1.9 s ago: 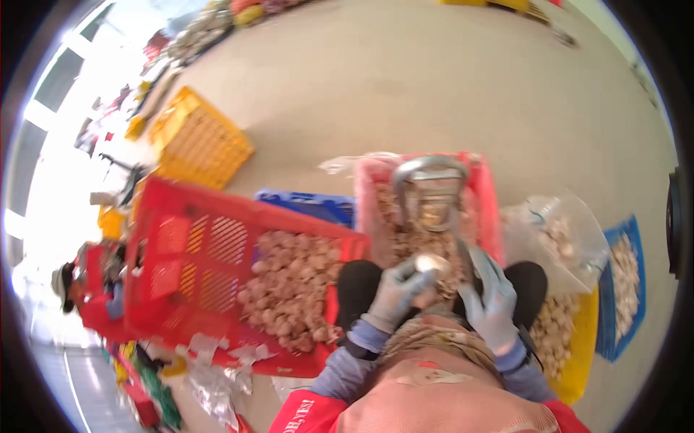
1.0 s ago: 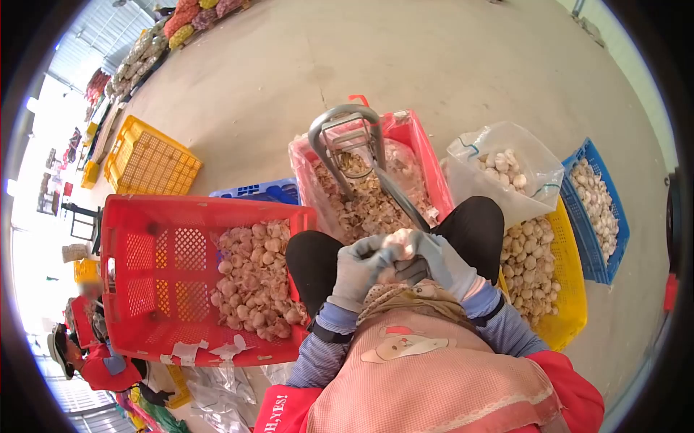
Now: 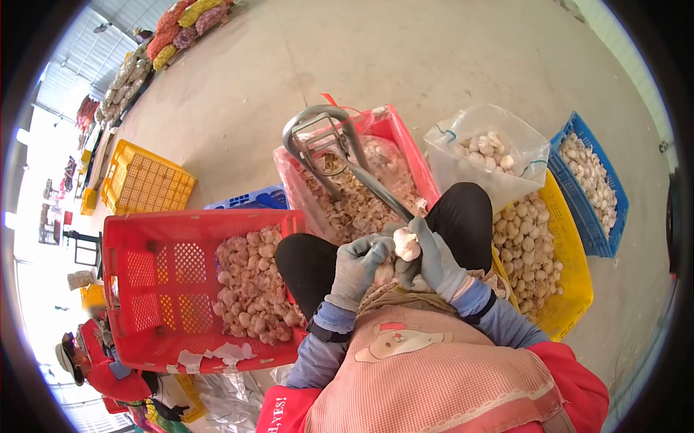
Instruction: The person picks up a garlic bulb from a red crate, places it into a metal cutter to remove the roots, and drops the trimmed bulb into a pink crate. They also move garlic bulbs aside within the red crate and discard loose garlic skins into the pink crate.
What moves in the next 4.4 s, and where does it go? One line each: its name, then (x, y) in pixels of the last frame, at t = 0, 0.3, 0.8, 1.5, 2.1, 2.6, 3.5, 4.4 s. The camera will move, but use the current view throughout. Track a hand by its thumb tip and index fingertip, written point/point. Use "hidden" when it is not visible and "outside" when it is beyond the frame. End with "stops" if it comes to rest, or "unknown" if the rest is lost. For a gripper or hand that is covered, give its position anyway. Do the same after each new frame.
pinkish white garlic bulb: (407, 244) (408, 250) (405, 256) (403, 263) (416, 238) (415, 233) (375, 225) (341, 186)
loose white garlic skin: hidden hidden hidden hidden (385, 261) (380, 256) (330, 262) (310, 209)
left hand: (387, 242)/(392, 243) (395, 250)/(402, 256) (395, 254)/(406, 251) (404, 268)/(404, 260) (397, 256)/(397, 252) (386, 247)/(390, 243) (350, 243)/(362, 222) (336, 190)/(342, 182)
right hand: (418, 219)/(393, 238) (412, 233)/(400, 236) (409, 243)/(402, 236) (401, 234)/(389, 248) (429, 212)/(399, 246) (436, 208)/(406, 229) (371, 242)/(379, 211) (370, 204)/(371, 210)

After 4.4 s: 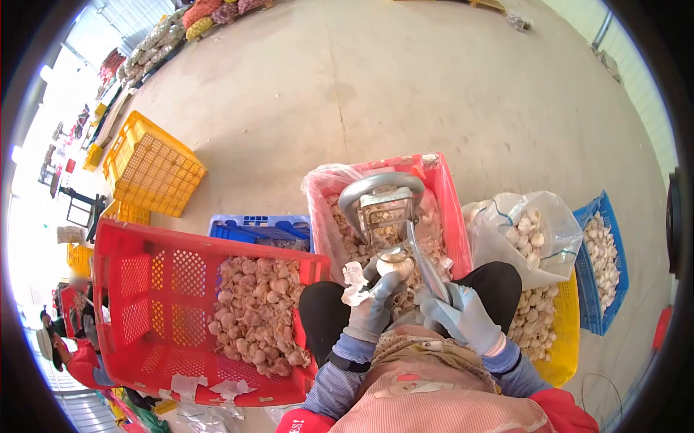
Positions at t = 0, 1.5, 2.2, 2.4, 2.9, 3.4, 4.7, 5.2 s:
pinkish white garlic bulb: (395, 265) (405, 317) (387, 262) (392, 287) (434, 325) (550, 236) hidden hidden
white garlic bulb: hidden hidden hidden hidden hidden hidden (213, 282) (364, 274)
metal cutter lever: (427, 268) (426, 269) (419, 247) (426, 274) (430, 275) (430, 275) (425, 251) (428, 276)
loose white garlic skin: (355, 284) (371, 328) (355, 269) (359, 295) (388, 334) (257, 318) hidden hidden
left hand: (391, 274)/(394, 257) (404, 330)/(398, 301) (384, 275)/(377, 252) (392, 298)/(386, 272) (421, 338)/(418, 312) (268, 319)/(267, 306) (213, 292)/(207, 284) (363, 289)/(344, 264)
right hand: (429, 303)/(423, 302) (444, 308)/(438, 307) (415, 276)/(422, 255) (427, 304)/(437, 273) (443, 341)/(433, 319) (556, 254)/(557, 245) (408, 264)/(408, 251) (434, 304)/(423, 300)

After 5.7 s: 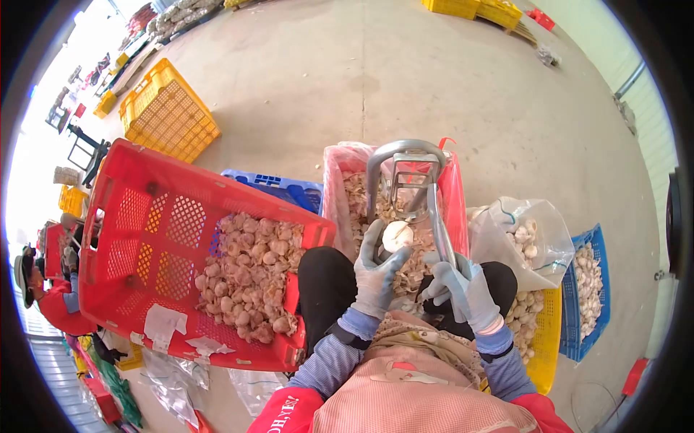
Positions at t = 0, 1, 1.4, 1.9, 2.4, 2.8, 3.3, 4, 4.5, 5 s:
white garlic bulb: (398, 236) (434, 291) (429, 307) (404, 273) (399, 230) (401, 228) (429, 282) (464, 297) hidden hidden
left hand: (405, 248)/(383, 222) (422, 306)/(423, 275) (405, 294)/(412, 298) (404, 290)/(400, 254) (407, 242)/(391, 216) (411, 239)/(395, 217) (431, 299)/(421, 270) (430, 303)/(429, 300) (201, 278)/(197, 275) (233, 244)/(225, 238)
right hand: (440, 263)/(430, 263) (426, 307)/(437, 276) (430, 328)/(434, 293) (437, 270)/(457, 237) (430, 263)/(429, 263) (421, 257)/(433, 246) (442, 283)/(432, 273) (495, 277)/(456, 282) (514, 232)/(516, 216) (420, 226)/(420, 223)

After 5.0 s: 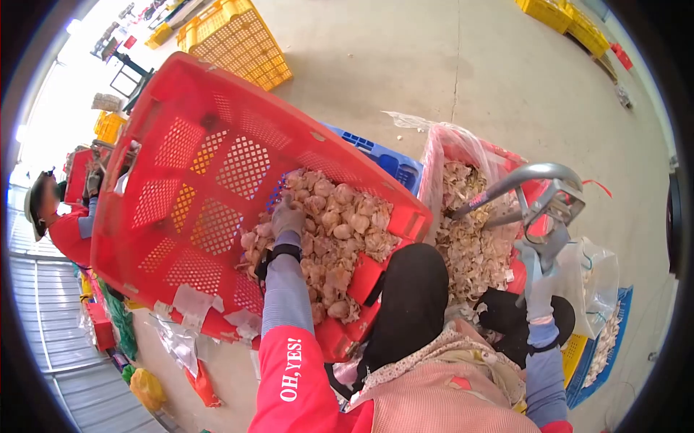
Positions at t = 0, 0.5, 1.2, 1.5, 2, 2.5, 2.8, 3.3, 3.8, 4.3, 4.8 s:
red perforated plastic crate: (249, 211) (249, 211) (249, 211) (252, 214) (250, 220) (236, 215) (255, 228) (249, 223) stops
metal cutter lever: (547, 254) (545, 257) (539, 268) (539, 268) (539, 268) (539, 268) (539, 268) (539, 268) (539, 268) (539, 268) (544, 254)
left hand: (298, 205)/(288, 195) (338, 236)/(317, 216) (369, 343)/(355, 317) (364, 336)/(350, 316) (257, 397)/(246, 383) (218, 389)/(204, 387) (322, 384)/(318, 369) (349, 369)/(349, 356) (292, 240)/(292, 234) (286, 245)/(273, 235) (429, 275)/(421, 233)
right hand: (527, 250)/(525, 245) (528, 248)/(526, 244) (453, 343)/(474, 321) (377, 320)/(376, 311) (297, 378)/(294, 367) (246, 352)/(239, 341) (365, 355)/(358, 347) (366, 358)/(362, 346) (443, 317)/(438, 304) (457, 321)/(452, 312) (526, 286)/(536, 273)

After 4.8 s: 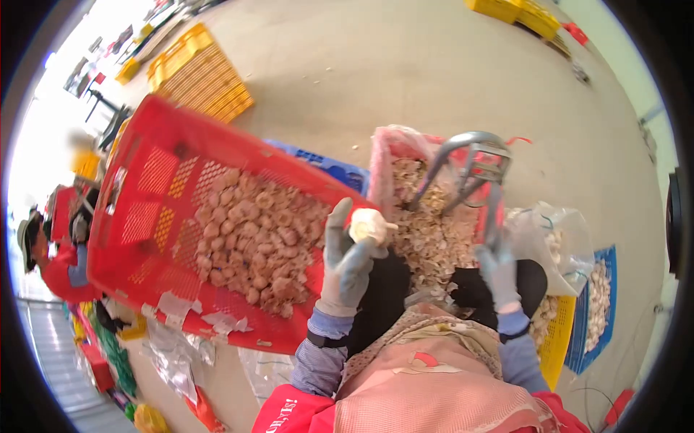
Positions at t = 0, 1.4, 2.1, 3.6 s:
white garlic bulb: (369, 227) (469, 218) (484, 257) (461, 251)
metal cutter lever: (492, 219) (500, 234) (497, 221) (494, 238)
left hand: (367, 240)/(354, 206) (471, 228)/(473, 216) (476, 269)/(474, 249) (468, 269)/(457, 229)
right hand: (481, 251)/(488, 238) (493, 281)/(488, 268) (497, 270)/(504, 246) (496, 267)/(505, 246)

